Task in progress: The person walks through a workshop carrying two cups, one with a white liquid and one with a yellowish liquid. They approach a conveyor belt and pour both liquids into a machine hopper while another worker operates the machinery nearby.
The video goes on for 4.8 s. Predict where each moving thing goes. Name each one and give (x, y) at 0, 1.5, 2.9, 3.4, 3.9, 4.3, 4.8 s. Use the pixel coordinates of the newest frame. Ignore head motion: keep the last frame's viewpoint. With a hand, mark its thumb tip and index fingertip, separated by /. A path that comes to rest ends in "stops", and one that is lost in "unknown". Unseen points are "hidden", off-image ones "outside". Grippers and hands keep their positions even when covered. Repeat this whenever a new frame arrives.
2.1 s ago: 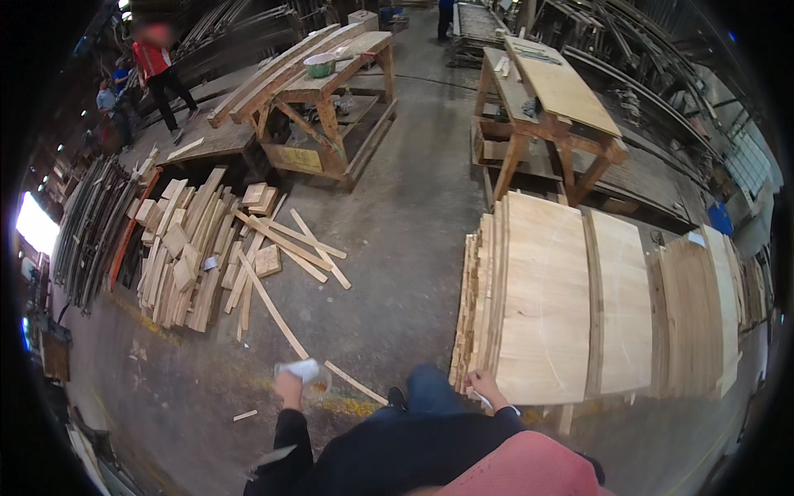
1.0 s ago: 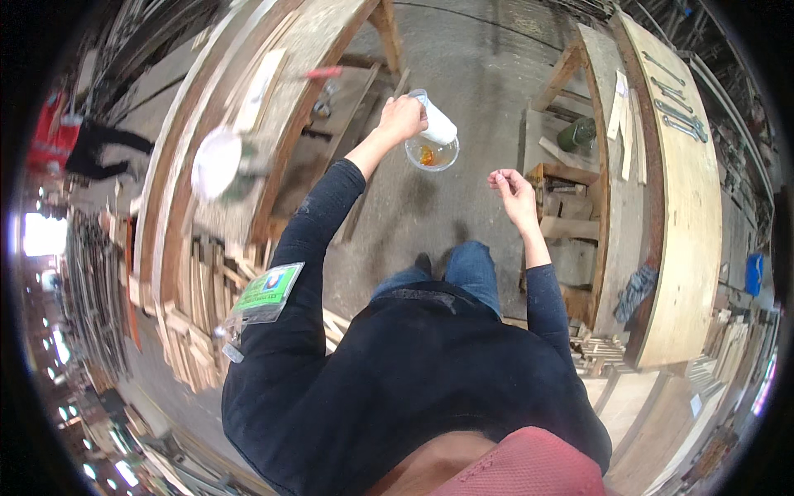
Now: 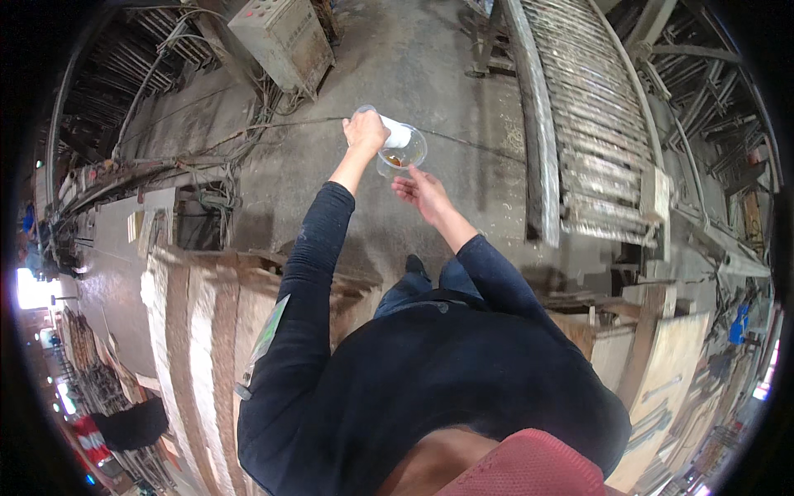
plastic cup of white liquid: (390, 130) outside outside outside outside outside outside
clear plastic cup of yellowish liquid: (401, 151) outside outside outside outside outside outside
left hand: (381, 130)/(379, 126) outside outside outside outside outside outside
right hand: (414, 164)/(408, 172) outside outside outside outside outside outside

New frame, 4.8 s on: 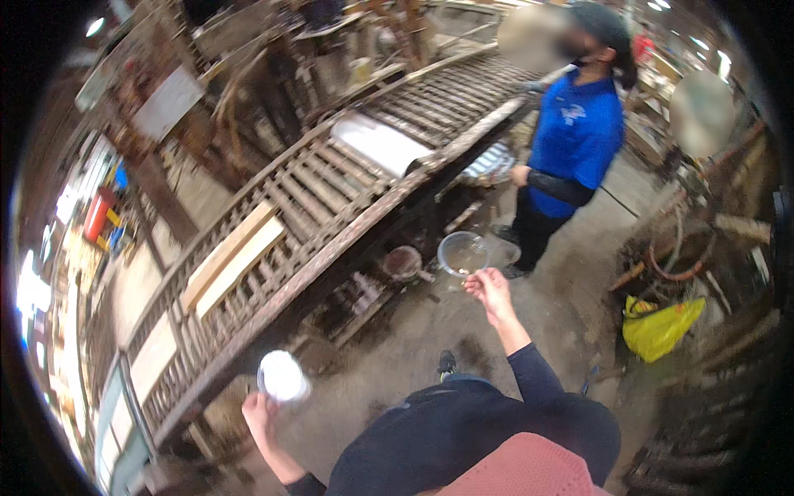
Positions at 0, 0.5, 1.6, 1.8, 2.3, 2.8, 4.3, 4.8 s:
plastic cup of white liquid: (283, 377) (264, 250) (294, 239) (278, 280) (228, 382) (232, 410) (180, 367) (164, 363)
clear plastic cup of yellowish liquid: (462, 258) (439, 176) (459, 184) (473, 204) (432, 288) (441, 350) (294, 353) (244, 349)
left hand: (263, 393)/(267, 396) (234, 265)/(240, 268) (267, 257)/(271, 259) (251, 303)/(255, 305) (209, 400)/(212, 402) (216, 425)/(220, 424) (170, 383)/(173, 384) (155, 377)/(157, 377)
right hand: (480, 271)/(479, 273) (465, 186)/(462, 189) (483, 193)/(481, 197) (494, 215)/(492, 218) (455, 307)/(452, 309) (461, 372)/(457, 373) (312, 376)/(312, 377) (258, 369)/(258, 371)

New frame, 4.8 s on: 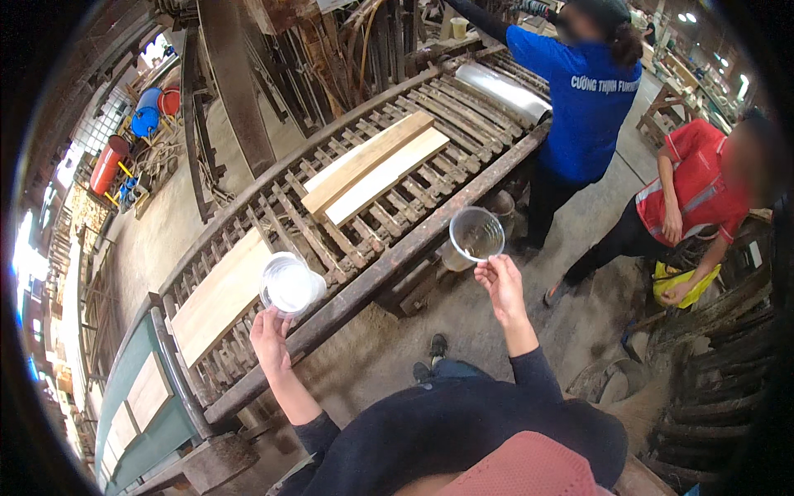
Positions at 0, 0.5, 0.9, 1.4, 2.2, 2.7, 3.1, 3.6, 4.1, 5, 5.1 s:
clear plastic cup of yellowish liquid: (473, 238) (470, 217) (477, 216) (486, 223) (492, 231) (498, 236) (501, 242) (508, 246) (512, 245) stops
left hand: (270, 311)/(273, 310) (263, 298)/(265, 297) (262, 299)/(265, 298) (269, 295)/(274, 298) (270, 300)/(273, 302) (271, 303)/(275, 306) (273, 306)/(275, 307) (275, 310)/(277, 309) (279, 309)/(282, 309) (282, 302)/(286, 305) (281, 303)/(285, 305)
right hand: (496, 258)/(492, 261) (492, 239)/(488, 240) (496, 237)/(494, 240) (506, 245)/(503, 247) (510, 253)/(507, 254) (516, 259)/(513, 260) (519, 265)/(515, 266) (522, 268)/(519, 270) (527, 268)/(524, 270) (528, 260)/(526, 262) (528, 260)/(525, 262)

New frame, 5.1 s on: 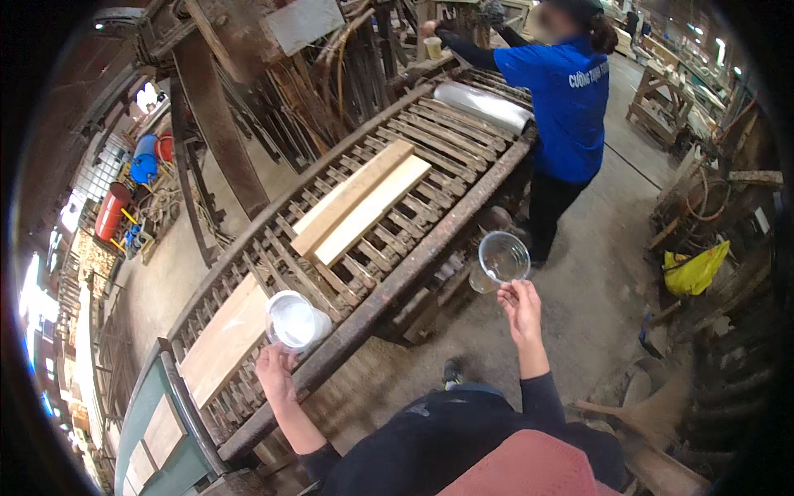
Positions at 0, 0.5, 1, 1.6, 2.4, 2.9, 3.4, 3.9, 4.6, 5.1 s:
plastic cup of white liquid: (296, 322) (295, 323) (294, 321) (295, 322) (296, 328) (330, 299) (433, 182) (462, 87) (446, 33) (449, 32)
clear plastic cup of yellowish liquid: (500, 262) (501, 260) (508, 261) (506, 260) (515, 269) (561, 242) (618, 194) (618, 149) (533, 45) (494, 35)
left hand: (275, 344)/(279, 346) (276, 345)/(278, 345) (276, 344)/(280, 346) (275, 345)/(279, 347) (276, 350)/(280, 352) (304, 320)/(308, 320) (407, 195)/(411, 196) (444, 83)/(445, 89) (432, 24)/(431, 30) (437, 21)/(437, 25)
right hand: (519, 280)/(517, 283) (519, 280)/(517, 282) (525, 283)/(523, 285) (523, 282)/(521, 284) (530, 291)/(527, 291) (572, 268)/(570, 269) (628, 212)/(627, 214) (631, 163)/(629, 165) (543, 48)/(541, 50) (498, 28)/(496, 31)

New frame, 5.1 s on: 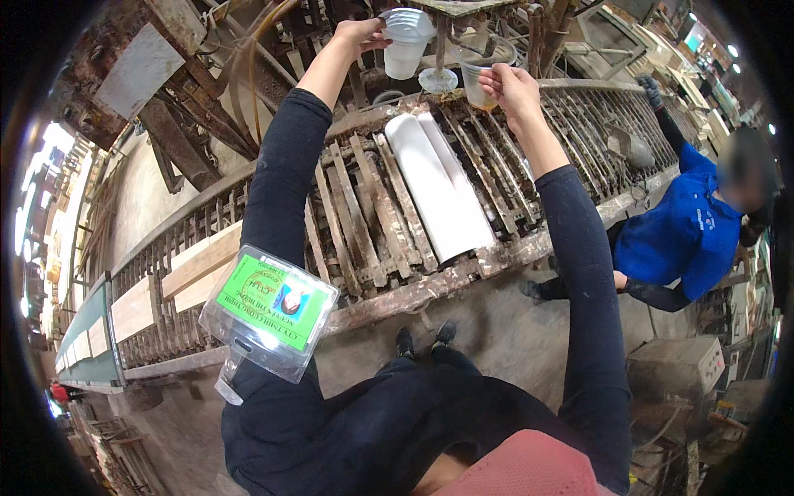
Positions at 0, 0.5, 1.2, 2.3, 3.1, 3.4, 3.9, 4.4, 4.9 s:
plastic cup of white liquid: (404, 43) (410, 36) (410, 38) (413, 40) (409, 55) (406, 64) stops
left hand: (383, 20)/(386, 27) (383, 17)/(390, 20) (390, 14)/(390, 21) (390, 17)/(393, 24) (386, 21)/(390, 27) (390, 15)/(395, 20) (381, 21)/(389, 25) (385, 16)/(398, 20) (380, 14)/(399, 17)
right hand: (498, 64)/(495, 69) (499, 46)/(495, 52) (500, 42)/(497, 48) (504, 45)/(498, 49) (509, 57)/(496, 53) (505, 65)/(495, 54) (502, 63)/(502, 54) (504, 57)/(495, 59) (497, 47)/(491, 54)

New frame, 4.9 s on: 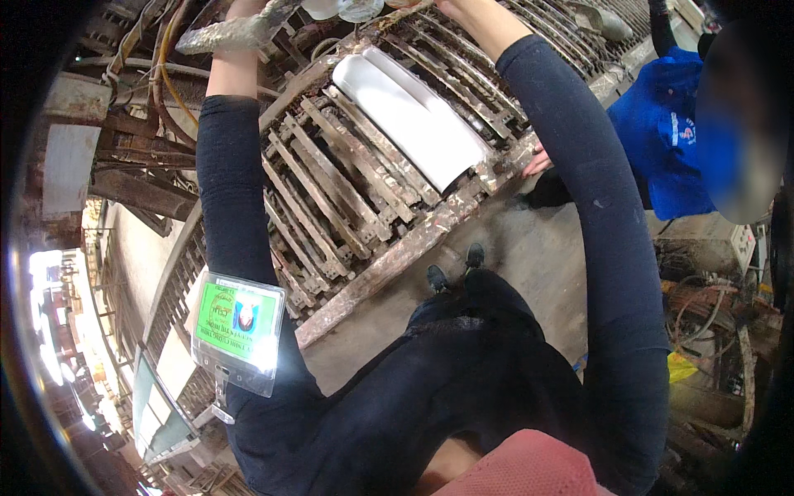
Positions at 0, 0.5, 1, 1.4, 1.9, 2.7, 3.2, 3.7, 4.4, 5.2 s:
plastic cup of white liquid: (321, 7) (320, 9) (328, 30) (335, 50) (344, 77) outside outside outside outside outside
clear plastic cup of yellowish liquid: outside outside outside outside (510, 37) (483, 79) (325, 55) outside outside outside
left hand: outside outside outside outside (301, 62)/(310, 69) outside outside outside outside outside
right hand: outside outside outside outside (555, 26)/(548, 29) (526, 74)/(526, 81) (342, 50)/(349, 56) outside outside outside

